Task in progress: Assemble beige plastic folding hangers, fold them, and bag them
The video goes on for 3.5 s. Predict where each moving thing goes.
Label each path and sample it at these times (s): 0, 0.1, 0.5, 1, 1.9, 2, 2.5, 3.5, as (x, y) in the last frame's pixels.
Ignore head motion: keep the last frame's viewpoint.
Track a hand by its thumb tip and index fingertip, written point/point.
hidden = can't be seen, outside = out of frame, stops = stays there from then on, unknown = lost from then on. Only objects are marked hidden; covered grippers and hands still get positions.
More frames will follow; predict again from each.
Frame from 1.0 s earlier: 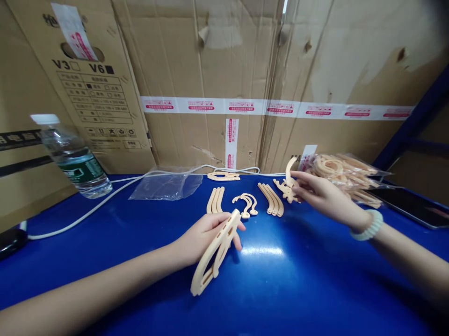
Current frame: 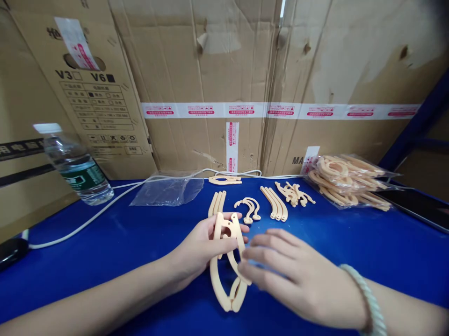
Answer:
beige folding hanger with hook: (217, 264) (216, 264) (231, 264) (229, 249) (225, 240) stops
beige slotted inner hanger arm: (241, 250) (240, 250) (255, 249) (252, 256) (295, 203) (290, 190) (274, 196) (274, 197)
left hand: (244, 240)/(241, 217) (244, 243)/(241, 215) (248, 240)/(247, 230) (242, 232)/(239, 227) (229, 217)/(227, 225) (228, 217)/(227, 224) (229, 215)/(227, 226) (231, 217)/(227, 227)
right hand: (263, 275)/(241, 267) (258, 289)/(239, 283) (257, 275)/(252, 281) (257, 261)/(258, 265) (277, 221)/(266, 218) (280, 214)/(267, 217) (272, 217)/(259, 217) (271, 215)/(264, 217)

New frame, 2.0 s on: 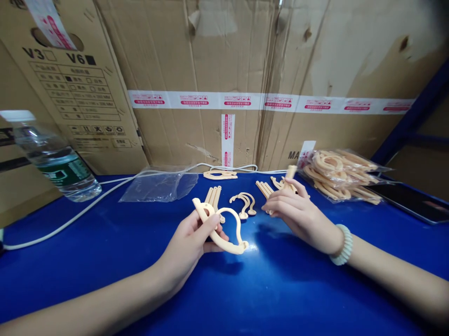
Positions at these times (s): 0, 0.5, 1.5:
beige slotted inner hanger arm: (286, 185) (269, 191) (270, 192)
right hand: (276, 209)/(262, 212) (267, 212)/(254, 212) (267, 210)/(259, 212)

